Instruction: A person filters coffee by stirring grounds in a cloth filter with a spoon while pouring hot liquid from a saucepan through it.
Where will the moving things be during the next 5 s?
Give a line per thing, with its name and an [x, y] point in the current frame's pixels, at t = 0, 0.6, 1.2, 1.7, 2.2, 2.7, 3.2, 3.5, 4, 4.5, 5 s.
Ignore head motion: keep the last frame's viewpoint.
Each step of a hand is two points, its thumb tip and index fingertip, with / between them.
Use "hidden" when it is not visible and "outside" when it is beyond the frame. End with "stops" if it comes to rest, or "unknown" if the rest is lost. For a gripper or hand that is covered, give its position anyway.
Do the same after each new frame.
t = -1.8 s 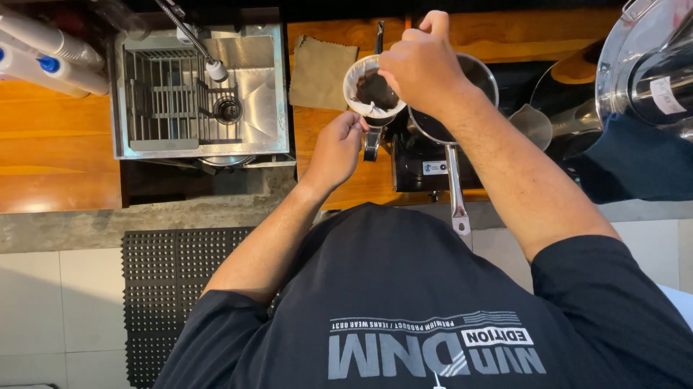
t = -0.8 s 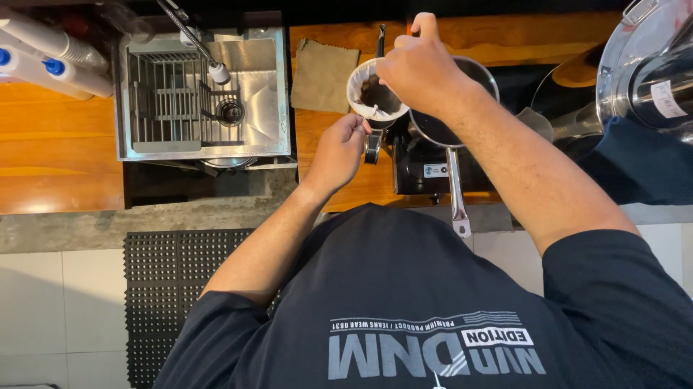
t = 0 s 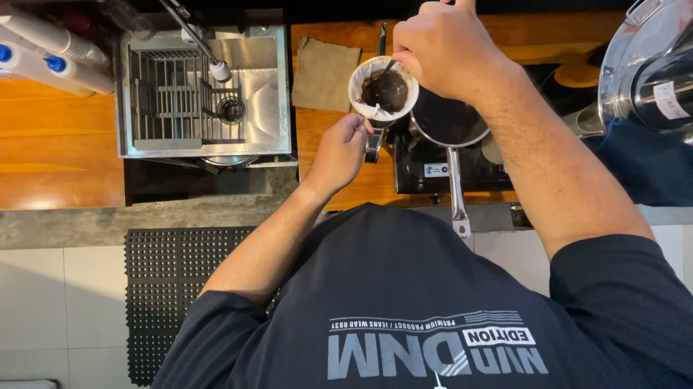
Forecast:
right hand: [396, 52]/[409, 57] [386, 77]/[405, 88] [386, 78]/[405, 86] [388, 78]/[407, 86] [381, 73]/[400, 83] [378, 72]/[397, 83] [377, 73]/[395, 81] [378, 70]/[395, 77] [379, 83]/[396, 89] [384, 78]/[392, 84] [379, 73]/[392, 78]

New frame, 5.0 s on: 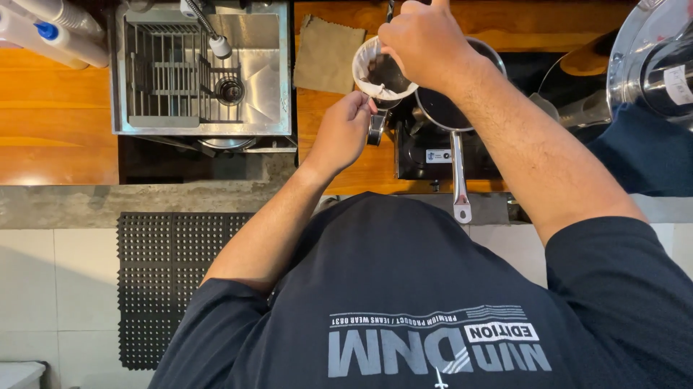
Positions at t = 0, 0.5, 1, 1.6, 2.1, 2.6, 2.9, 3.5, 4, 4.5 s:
right hand: [386, 49]/[400, 55] [393, 54]/[401, 61] [383, 41]/[397, 47] [385, 43]/[400, 49] [389, 53]/[404, 63] [388, 34]/[403, 46] [387, 37]/[400, 42] [387, 30]/[402, 42] [388, 30]/[401, 34] [390, 45]/[401, 47]

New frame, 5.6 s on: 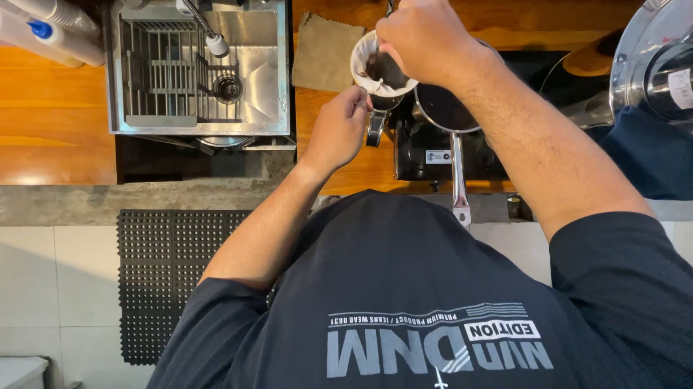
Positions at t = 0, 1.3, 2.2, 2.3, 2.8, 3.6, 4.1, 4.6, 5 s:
right hand: [382, 44]/[401, 49] [385, 45]/[400, 50] [382, 50]/[402, 57] [381, 45]/[401, 51] [383, 55]/[402, 61] [395, 57]/[408, 71] [392, 51]/[409, 71] [393, 55]/[408, 66] [389, 57]/[406, 65]

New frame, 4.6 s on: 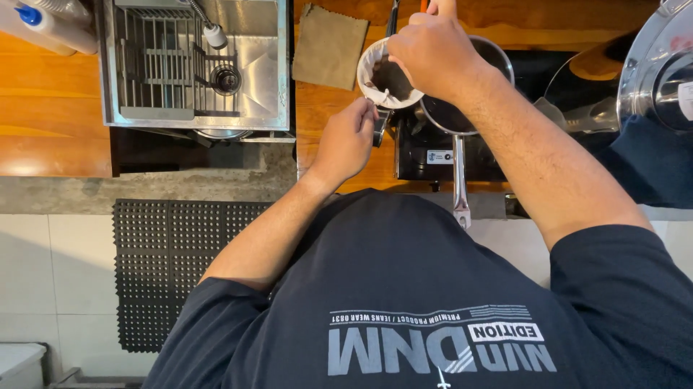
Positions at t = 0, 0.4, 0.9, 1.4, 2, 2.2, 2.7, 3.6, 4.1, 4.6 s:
metal spoon: hidden hidden hidden hidden hidden hidden [417, 62] [422, 62] [426, 63] [444, 67]
right hand: [397, 55]/[413, 66] [393, 57]/[411, 65] [393, 55]/[408, 62] [390, 53]/[407, 62] [393, 59]/[408, 63] [394, 62]/[411, 68] [422, 48]/[437, 60] [406, 64]/[419, 77] [455, 42]/[462, 51] [502, 66]/[494, 76]

